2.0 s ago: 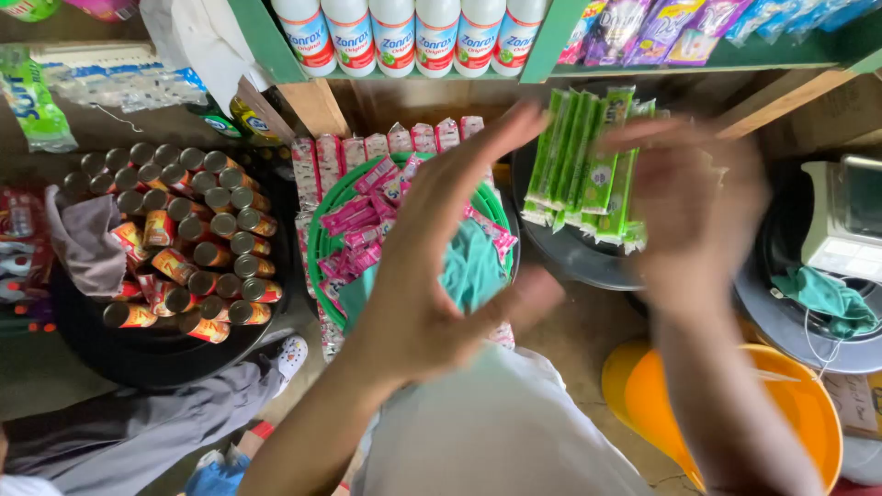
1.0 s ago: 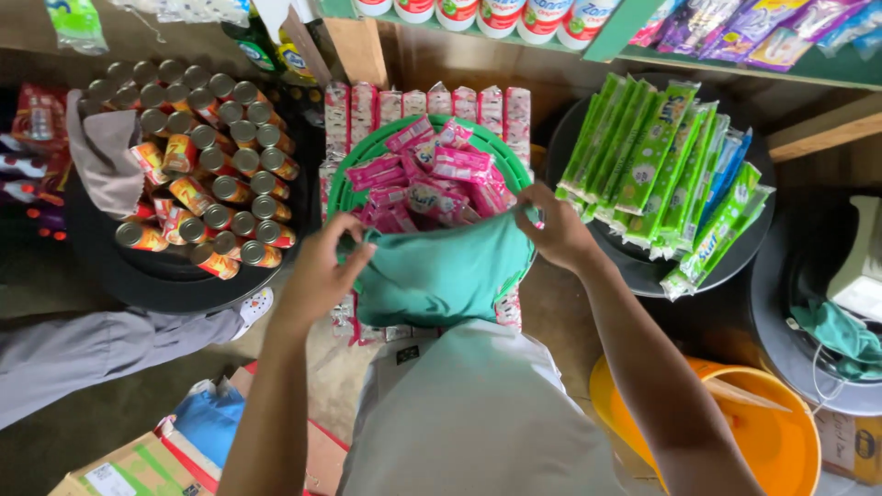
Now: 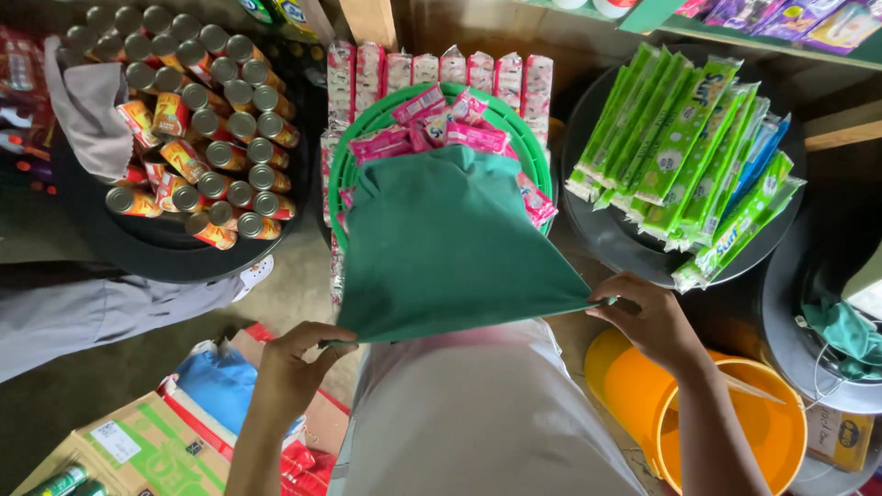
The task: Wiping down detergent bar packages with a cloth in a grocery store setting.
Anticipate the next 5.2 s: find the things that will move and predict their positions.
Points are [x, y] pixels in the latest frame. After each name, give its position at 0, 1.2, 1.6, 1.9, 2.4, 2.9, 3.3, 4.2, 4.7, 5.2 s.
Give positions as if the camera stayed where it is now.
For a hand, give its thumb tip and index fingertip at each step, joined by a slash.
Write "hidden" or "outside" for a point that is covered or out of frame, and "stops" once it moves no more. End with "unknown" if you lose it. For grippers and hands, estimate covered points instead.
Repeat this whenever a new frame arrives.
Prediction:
teal cleaning cloth: [452, 248] [454, 265] [462, 270] [476, 259] [502, 249] [504, 252] [516, 266] [471, 229] [459, 115] [457, 242]
left hand: [345, 344]/[348, 330] [353, 376]/[366, 362] [361, 381]/[393, 371] [422, 344]/[453, 323] [528, 284]/[549, 256] [478, 229]/[472, 211] [434, 207]/[420, 184] [416, 196]/[401, 179] [324, 70]/[307, 51] [400, 326]/[398, 319]
right hand: [595, 308]/[593, 298] [579, 328]/[576, 317] [592, 299]/[590, 301] [587, 256]/[608, 237] [550, 267]/[565, 241] [570, 298]/[581, 244] [618, 305]/[604, 263] [572, 249]/[594, 226] [662, 105]/[691, 86] [535, 323]/[528, 312]

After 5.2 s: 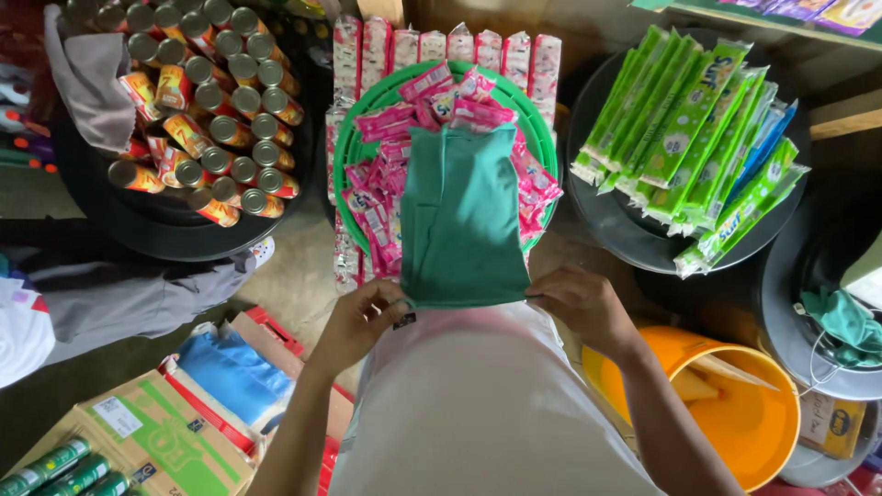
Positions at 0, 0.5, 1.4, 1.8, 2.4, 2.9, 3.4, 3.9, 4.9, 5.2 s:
teal cleaning cloth: [462, 220] [479, 149] [465, 230] [464, 236] [464, 218] [472, 201] [471, 198] [476, 194] [466, 194] [468, 195]
left hand: [404, 305]/[401, 298] [396, 135]/[391, 119] [407, 323]/[408, 311] [407, 331]/[405, 323] [408, 240]/[400, 237] [423, 158]/[412, 154] [423, 152]/[410, 150] [487, 180]/[490, 156] [470, 252]/[483, 205] [446, 242]/[469, 202]
right hand: [537, 303]/[531, 292] [598, 154]/[604, 137] [535, 314]/[526, 302] [523, 322]/[519, 316] [534, 241]/[533, 236] [537, 166]/[539, 158] [528, 158]/[530, 152] [510, 209]/[515, 181] [510, 247]/[509, 234] [533, 233]/[530, 220]

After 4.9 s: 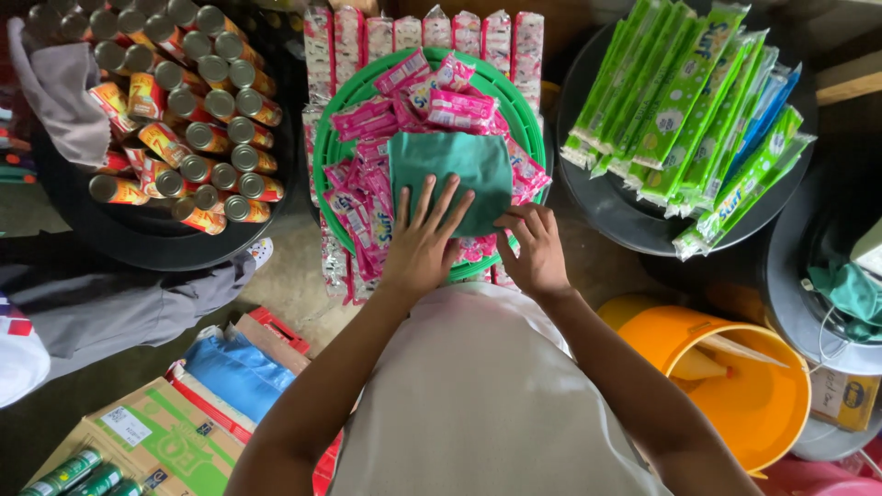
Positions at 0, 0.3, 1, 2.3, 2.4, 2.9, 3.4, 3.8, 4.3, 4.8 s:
teal cleaning cloth: [452, 179] [453, 181] [456, 218] [448, 208] [449, 213] [453, 218] [458, 205] [449, 224] [447, 227] [472, 217]
left hand: [459, 240]/[469, 191] [433, 231]/[454, 189] [396, 183]/[383, 219] [393, 176]/[391, 187] [409, 185]/[409, 189] [447, 208]/[445, 193] [442, 216]/[443, 197] [432, 206]/[437, 191] [427, 196]/[432, 180] [436, 200]/[444, 195]
right hand: [500, 233]/[498, 220] [523, 218]/[518, 206] [509, 167]/[512, 154] [493, 171]/[498, 164] [482, 183]/[488, 175] [464, 206]/[463, 192] [503, 212]/[496, 190] [470, 257]/[467, 226] [457, 269]/[470, 256] [494, 229]/[514, 202]

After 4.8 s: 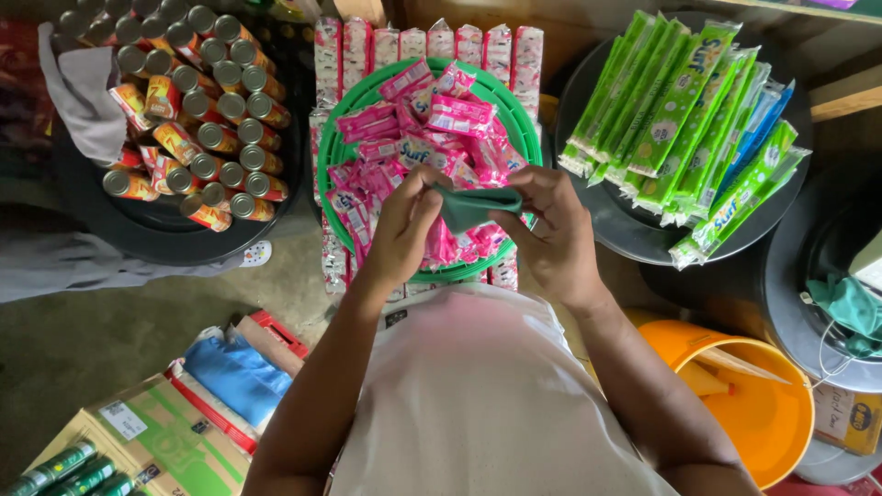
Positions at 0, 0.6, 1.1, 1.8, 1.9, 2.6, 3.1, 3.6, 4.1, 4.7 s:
teal cleaning cloth: [473, 207] [504, 217] [513, 189] [552, 210] [551, 205] [566, 194] [548, 196] [539, 186] [468, 196] [549, 226]
small pink Surf detergent bar: [427, 156] [427, 156] [427, 156] [427, 156] [427, 156] [427, 156] [429, 156] [420, 179] [382, 189] [407, 171]
left hand: [438, 189]/[446, 186] [510, 200]/[507, 188] [468, 155]/[471, 153] [535, 182]/[544, 163] [525, 176]/[522, 168] [418, 162]/[419, 131] [417, 178]/[431, 132] [411, 172]/[422, 151] [369, 180]/[397, 168] [430, 172]/[404, 137]
right hand: [493, 218]/[512, 192] [504, 241]/[515, 205] [567, 184]/[554, 170] [601, 184]/[540, 171] [623, 183]/[553, 175] [590, 215]/[576, 186] [582, 209]/[573, 192] [566, 180]/[548, 168] [486, 192]/[477, 179] [582, 220]/[566, 212]

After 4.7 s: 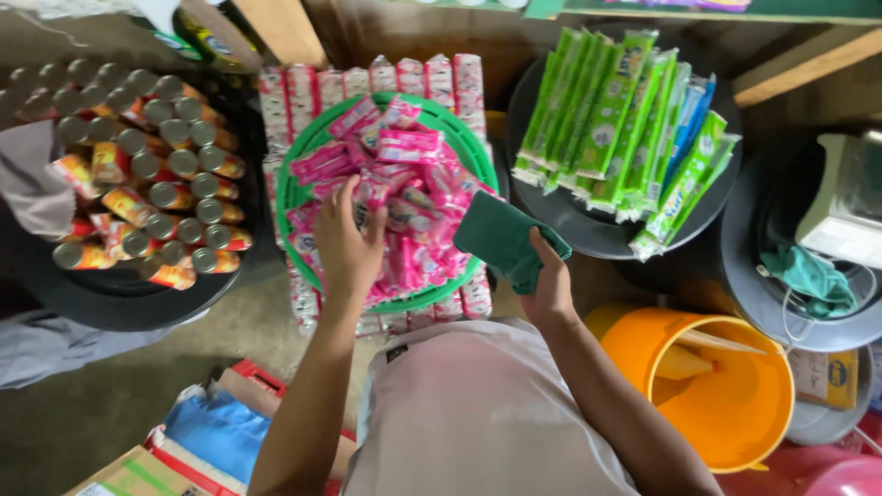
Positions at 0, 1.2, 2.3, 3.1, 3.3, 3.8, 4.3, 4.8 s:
teal cleaning cloth: [507, 241] [737, 201] [747, 151] [600, 172] [635, 163] [549, 216] [512, 297] [574, 185]
long green Surf detergent bar: [615, 106] [615, 106] [656, 138] [547, 241] [513, 248] [533, 206] [536, 188] [530, 204]
left hand: [383, 208]/[352, 177] [619, 161]/[617, 130] [664, 184]/[641, 172] [511, 195]/[589, 189] [476, 200]/[559, 198] [486, 181]/[551, 176] [493, 174]/[556, 150] [490, 180]/[562, 161]
right hand: [537, 231]/[522, 225] [780, 185]/[763, 177] [781, 138]/[750, 133] [628, 151]/[614, 145] [633, 170]/[624, 153] [542, 300]/[526, 241] [540, 348]/[496, 314] [559, 261]/[551, 199]

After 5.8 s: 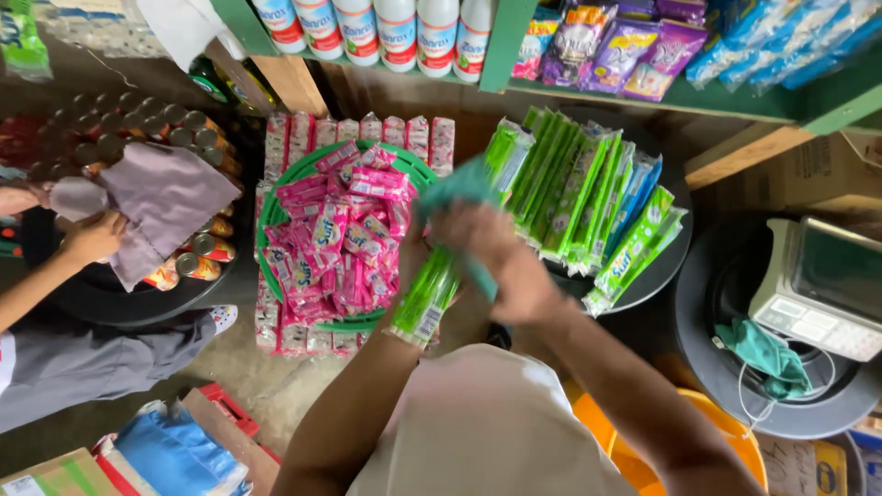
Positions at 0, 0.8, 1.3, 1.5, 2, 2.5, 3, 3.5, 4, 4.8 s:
teal cleaning cloth: [459, 214] [492, 168] [539, 190] [536, 178] [489, 177] [476, 178] [409, 280] [453, 227] [515, 163] [538, 195]
long green Surf detergent bar: [459, 234] [449, 251] [459, 237] [449, 221] [452, 225] [449, 227] [442, 214] [450, 231] [457, 246] [461, 253]
left hand: [412, 204]/[473, 176] [406, 207]/[464, 182] [454, 233]/[468, 178] [443, 215]/[472, 173] [433, 203]/[471, 185] [416, 206]/[452, 181] [432, 194]/[471, 177] [435, 202]/[470, 191] [435, 216]/[484, 201] [428, 229]/[483, 227]
right hand: [455, 292]/[436, 238] [474, 239]/[458, 190] [560, 173]/[536, 165] [563, 167]/[536, 159] [489, 215]/[483, 167] [458, 240]/[439, 189] [422, 330]/[385, 289] [445, 286]/[429, 233] [492, 220]/[478, 172] [523, 178]/[514, 176]

